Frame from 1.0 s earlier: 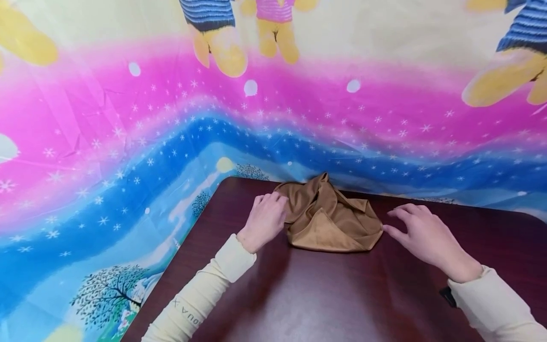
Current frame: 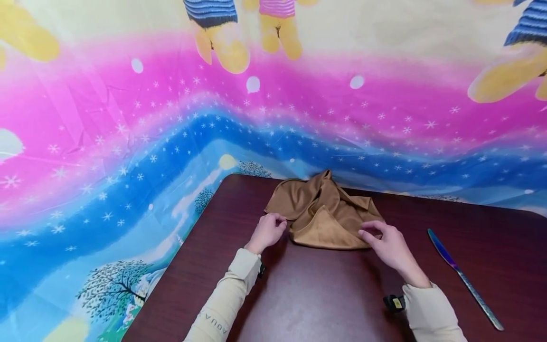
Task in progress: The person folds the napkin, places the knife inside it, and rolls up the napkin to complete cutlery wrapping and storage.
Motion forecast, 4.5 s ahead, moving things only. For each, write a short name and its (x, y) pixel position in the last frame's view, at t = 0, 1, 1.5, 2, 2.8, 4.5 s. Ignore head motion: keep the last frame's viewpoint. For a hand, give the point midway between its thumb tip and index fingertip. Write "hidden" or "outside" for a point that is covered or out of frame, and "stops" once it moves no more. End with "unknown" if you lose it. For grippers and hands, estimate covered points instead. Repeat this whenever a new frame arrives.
left hand: (289, 223) (296, 233) (305, 234) (322, 245) (327, 244) (251, 236)
right hand: (363, 229) (349, 238) (349, 240) (338, 248) (363, 232) (419, 233)

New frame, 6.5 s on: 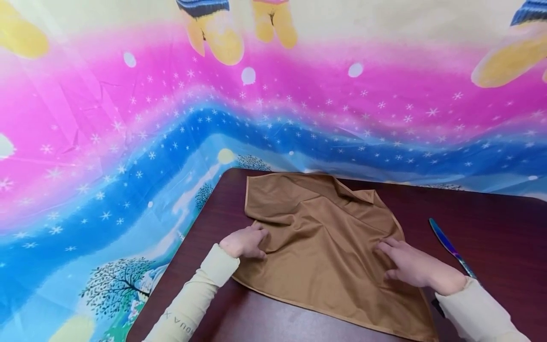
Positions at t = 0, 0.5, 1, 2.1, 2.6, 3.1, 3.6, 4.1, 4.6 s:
brown satin napkin: (325, 247) (330, 249) (334, 251) (335, 251) (334, 252) (337, 250) stops
left hand: (269, 249) (274, 247) (275, 244) (282, 244) (280, 247) (278, 250) (284, 235) (282, 242) (287, 248)
right hand: (381, 265) (385, 263) (395, 272) (381, 226) (385, 231) (400, 213) (389, 235) (392, 240) (390, 254)

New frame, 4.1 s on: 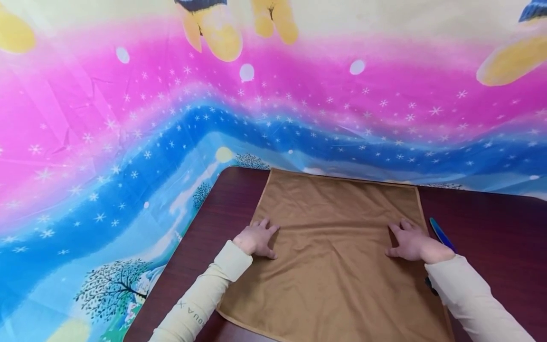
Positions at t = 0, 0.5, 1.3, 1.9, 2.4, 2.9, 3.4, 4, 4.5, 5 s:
left hand: (281, 242) (287, 248) (287, 256) (282, 267) (279, 272) (276, 287) (276, 288) (266, 282) (226, 300) (224, 314)
right hand: (393, 240) (391, 254) (395, 275) (398, 285) (399, 293) (408, 311) (408, 312) (400, 286) (387, 237) (374, 219)

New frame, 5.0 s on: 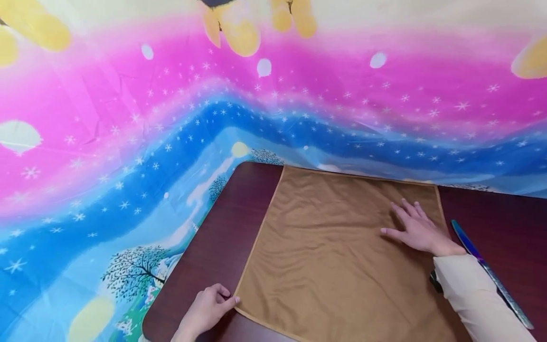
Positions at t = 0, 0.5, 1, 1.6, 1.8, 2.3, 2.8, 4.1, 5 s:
left hand: (236, 303) (240, 306) (241, 305) (245, 306) (246, 304) (248, 301) (245, 297) (263, 279) (277, 268)

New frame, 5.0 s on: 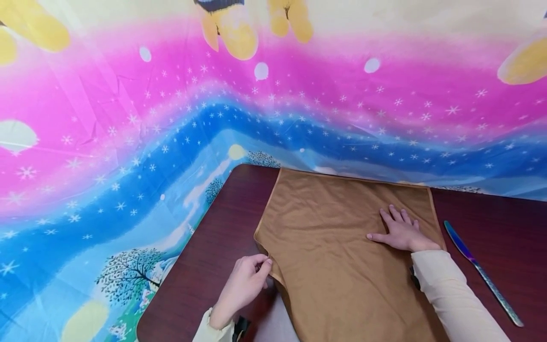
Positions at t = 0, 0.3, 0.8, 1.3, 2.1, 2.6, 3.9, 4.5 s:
left hand: (274, 269) (282, 266) (282, 261) (287, 257) (296, 250) (303, 244) (324, 229) (328, 227)

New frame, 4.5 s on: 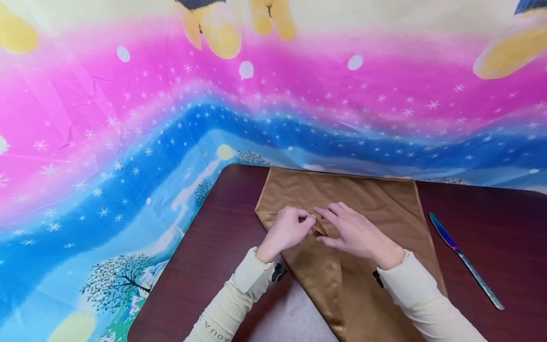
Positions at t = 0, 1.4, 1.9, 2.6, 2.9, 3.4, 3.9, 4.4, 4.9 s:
left hand: (317, 224) (308, 261) (309, 264) (311, 268) (311, 268) (315, 268) (317, 267) (320, 266) (323, 263)
right hand: (319, 227) (326, 221) (333, 214) (342, 209) (345, 206) (353, 202) (361, 205) (368, 204) (369, 200)

